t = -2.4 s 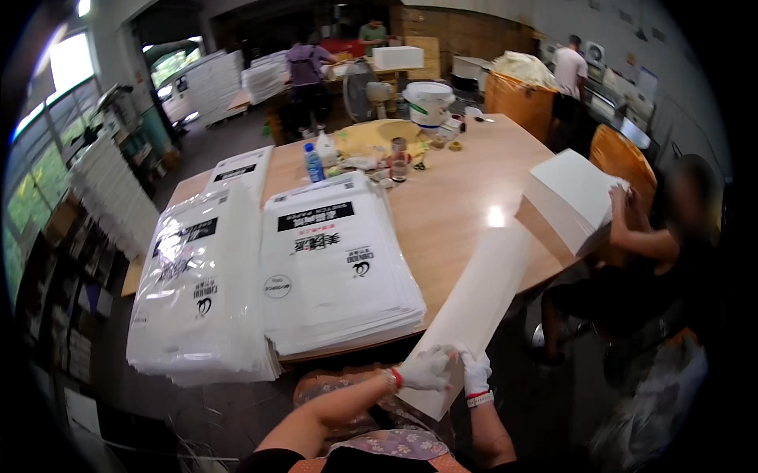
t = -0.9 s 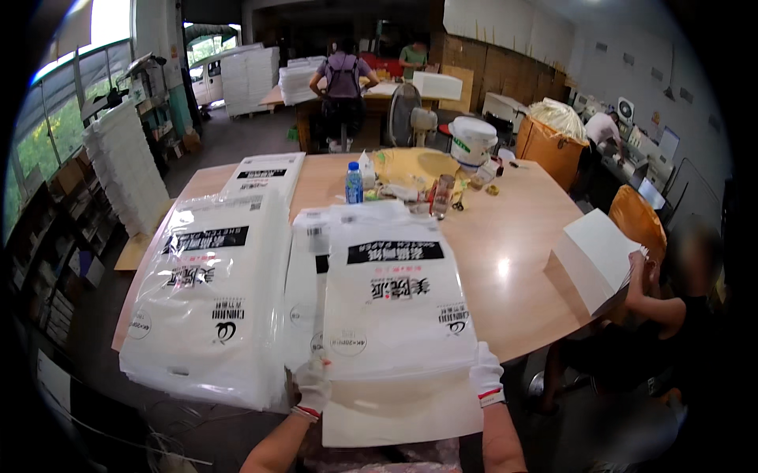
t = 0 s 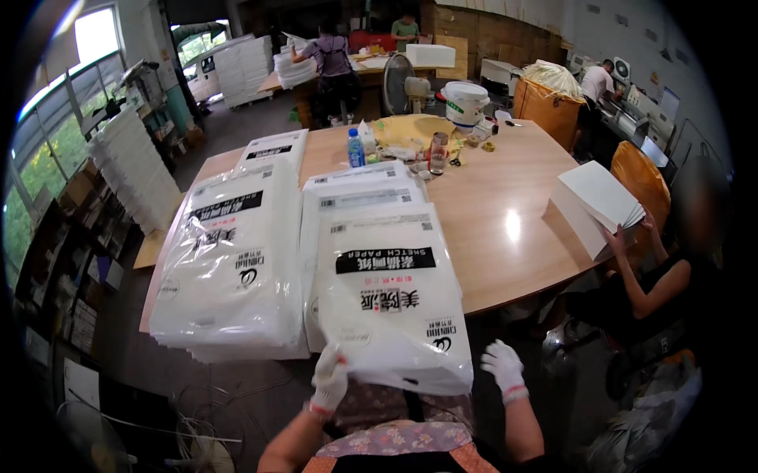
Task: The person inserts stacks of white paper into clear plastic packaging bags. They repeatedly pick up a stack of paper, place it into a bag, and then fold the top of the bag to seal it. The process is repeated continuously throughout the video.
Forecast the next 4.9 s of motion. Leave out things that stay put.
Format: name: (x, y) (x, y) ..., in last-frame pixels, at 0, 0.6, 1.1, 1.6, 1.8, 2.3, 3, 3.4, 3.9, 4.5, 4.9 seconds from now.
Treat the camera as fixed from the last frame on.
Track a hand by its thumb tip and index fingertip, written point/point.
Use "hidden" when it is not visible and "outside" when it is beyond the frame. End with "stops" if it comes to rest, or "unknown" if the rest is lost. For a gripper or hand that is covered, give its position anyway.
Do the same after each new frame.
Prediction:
stack of white paper: (388, 296) (209, 252) hidden hidden hidden hidden hidden hidden hidden hidden hidden
clear printed plastic bag: (388, 296) (210, 254) (222, 249) stops
stack of white paper: hidden hidden (507, 218) (512, 237) (515, 232) (496, 294) (502, 290) (441, 327) (437, 279) (411, 315) (394, 311)
clear printed plastic bag: hidden (369, 252) (369, 252) (369, 252) (369, 252) (369, 252) (373, 242) (367, 237) (413, 239) (407, 262) (394, 315)
left hand: (339, 366)/(339, 367) (138, 304)/(137, 300) (388, 295)/(379, 277) (394, 281)/(393, 261) (450, 312)/(457, 303) (455, 318)/(456, 308) (391, 290)/(387, 294) (391, 230)/(394, 232) (488, 315)/(491, 300) (334, 328)/(335, 321) (318, 392)/(316, 388)
right hand: (482, 355)/(476, 355) (272, 318)/(273, 322) (455, 322)/(460, 311) (499, 313)/(511, 288) (508, 298)/(513, 289) (525, 329)/(517, 329) (506, 354)/(509, 344) (476, 376)/(486, 375) (484, 321)/(492, 310) (478, 344)/(481, 327) (477, 400)/(474, 381)

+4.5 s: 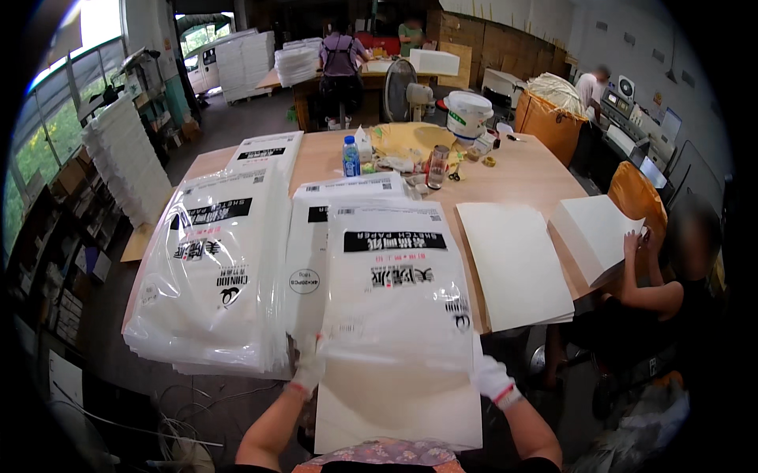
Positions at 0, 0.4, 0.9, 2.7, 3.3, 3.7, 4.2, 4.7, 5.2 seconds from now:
stack of white paper: (399, 343) (382, 343) (327, 337) hidden hidden hidden hidden hidden hidden
clear printed plastic bag: (397, 281) (381, 339) (331, 314) (202, 256) stops
stack of white paper: (513, 263) (513, 263) (513, 263) (480, 332) (483, 336) (458, 316) (416, 309) (388, 319) (380, 360)
clear printed plastic bag: hidden hidden hidden (367, 255) (357, 256) (350, 251) (373, 247) (377, 275) (380, 358)
left hand: (318, 349)/(320, 341) (300, 414)/(298, 410) (255, 418)/(259, 422) (440, 341)/(441, 337) (351, 311)/(345, 302) (363, 301)/(358, 304) (448, 302)/(452, 279) (400, 357)/(413, 345) (312, 435)/(312, 428)
right hand: (468, 371)/(471, 354) (463, 429)/(461, 411) (413, 379)/(403, 367) (513, 359)/(500, 360) (489, 368)/(493, 360) (484, 387)/(488, 376) (457, 351)/(462, 340) (476, 319)/(478, 320) (454, 446)/(451, 442)

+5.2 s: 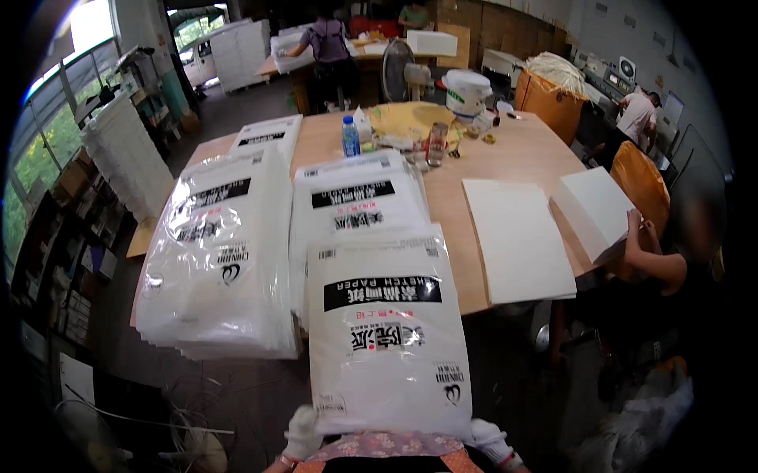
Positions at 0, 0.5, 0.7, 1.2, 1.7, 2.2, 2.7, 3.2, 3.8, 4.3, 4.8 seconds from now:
stack of white paper: (386, 333) (396, 313) (303, 268) (223, 237) hidden hidden hidden hidden hidden hidden hidden
clear printed plastic bag: (386, 331) (396, 314) (304, 260) (223, 238) (215, 236) stops
stack of white paper: (519, 239) (519, 239) (519, 239) (519, 239) (518, 240) (487, 292) (481, 319) (460, 292) (442, 295) (404, 288) (394, 331)
clear printed plastic bag: hidden hidden hidden (370, 230) (370, 230) (370, 230) (370, 230) (359, 228) (378, 227) (394, 257) (394, 332)
left hand: (320, 411)/(320, 405) (349, 384)/(350, 383) (215, 376)/(225, 369) (162, 338)/(166, 336) (307, 378)/(305, 377) (454, 303)/(455, 303) (448, 351)/(447, 330) (383, 263)/(380, 268) (464, 275)/(473, 261) (382, 338)/(381, 327) (320, 414)/(320, 407)
right hand: (460, 423)/(457, 419) (459, 369)/(452, 365) (396, 328)/(392, 317) (324, 320)/(318, 315) (501, 293)/(512, 278) (491, 346)/(487, 344) (484, 342)/(487, 338) (486, 358)/(493, 349) (474, 331)/(483, 326) (476, 294)/(483, 275) (461, 412)/(469, 384)

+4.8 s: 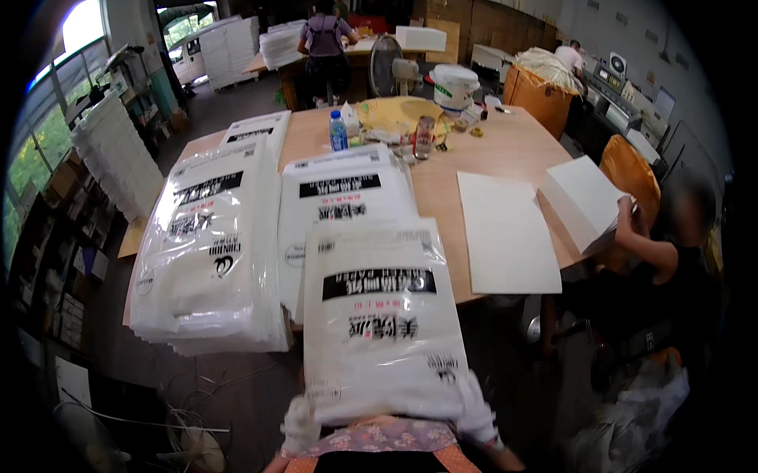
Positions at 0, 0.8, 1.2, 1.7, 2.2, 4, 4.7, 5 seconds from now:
stack of white paper: (381, 322) (190, 228) (212, 228) hidden hidden hidden hidden hidden
clear printed plastic bag: (381, 322) (202, 212) (214, 232) (201, 231) stops
stack of white paper: (508, 232) (508, 232) (508, 232) (505, 236) (481, 295) (394, 275) (384, 296) (387, 312)
clear printed plastic bag: hidden (357, 221) (357, 221) (357, 221) (357, 221) (376, 198) (383, 284) (387, 309)
left hand: (312, 407)/(311, 400) (113, 311)/(108, 299) (144, 334)/(144, 329) (322, 359)/(325, 359) (442, 301)/(443, 298) (395, 282)/(405, 272) (324, 368)/(326, 360) (315, 406)/(318, 400)
right hand: (452, 401)/(459, 373) (307, 291)/(297, 275) (290, 306)/(284, 292) (481, 302)/(487, 288) (508, 331)/(500, 332) (456, 251)/(464, 232) (462, 366)/(459, 358) (454, 396)/(450, 392)

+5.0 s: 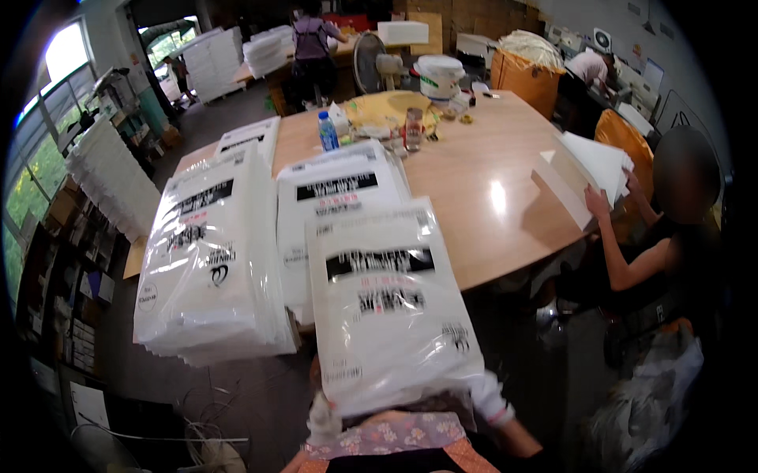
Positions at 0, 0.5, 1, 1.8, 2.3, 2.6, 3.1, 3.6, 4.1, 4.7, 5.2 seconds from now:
stack of white paper: (391, 305) (340, 293) (190, 241) hidden hidden hidden hidden hidden hidden hidden hidden
clear printed plastic bag: (391, 303) (355, 262) (198, 244) stops
stack of white paper: hidden (535, 193) (535, 193) (505, 200) (517, 225) (486, 288) (483, 278) (410, 286) (370, 269) (375, 302) (372, 321)
clear printed plastic bag: hidden hidden (348, 221) (348, 221) (348, 221) (348, 221) (347, 218) (334, 217) (371, 233) (387, 310) (385, 299)
left hand: (327, 406)/(329, 399) (294, 355)/(295, 342) (141, 325)/(143, 318) (341, 346)/(341, 341) (452, 273)/(457, 278) (443, 318)/(438, 298) (352, 271)/(343, 263) (389, 199)/(393, 198) (409, 310)/(413, 298) (328, 411)/(328, 403) (341, 383)/(340, 383)
right hand: (466, 385)/(461, 381) (423, 328)/(417, 316) (258, 320)/(258, 319) (490, 276)/(502, 243) (481, 281)/(479, 277) (504, 304)/(491, 302) (489, 313)/(493, 306) (462, 329)/(469, 325) (468, 268)/(470, 262) (472, 376)/(474, 355) (489, 358)/(490, 348)

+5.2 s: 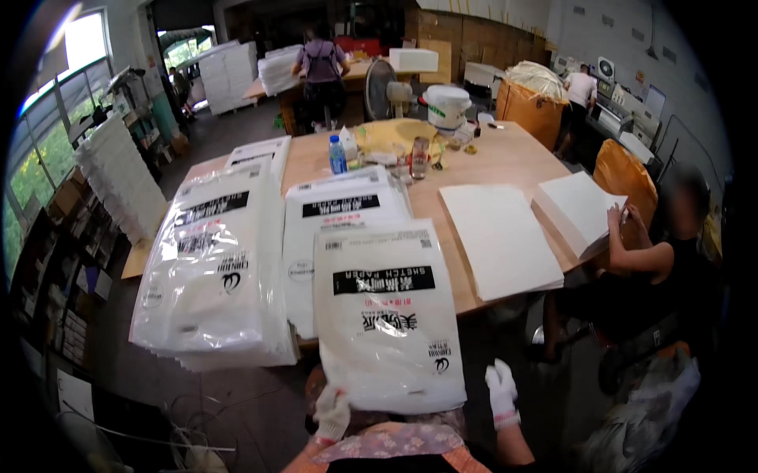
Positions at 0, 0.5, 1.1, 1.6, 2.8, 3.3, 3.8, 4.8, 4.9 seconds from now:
stack of white paper: (386, 317) (217, 226) hidden hidden hidden hidden hidden hidden hidden
clear printed plastic bag: (386, 317) (220, 220) (211, 248) stops
stack of white paper: (500, 239) (500, 239) (500, 239) (498, 237) (484, 294) (432, 307) (388, 286) (385, 315) (386, 309)
clear printed plastic bag: hidden (362, 239) (362, 239) (362, 239) (353, 238) (365, 226) (376, 253) (384, 317) (383, 312)
left hand: (339, 393)/(338, 393) (124, 322)/(137, 308) (243, 414)/(246, 411) (344, 360)/(348, 358) (355, 285)/(350, 282) (430, 246)/(433, 236) (411, 339)/(415, 318) (335, 401)/(337, 400) (353, 375)/(357, 372)
right hand: (483, 377)/(485, 369) (317, 321)/(307, 306) (465, 301)/(476, 275) (498, 277)/(501, 273) (489, 341)/(494, 332) (452, 322)/(462, 323) (446, 318)/(447, 311) (492, 371)/(486, 366) (456, 364)/(449, 358)

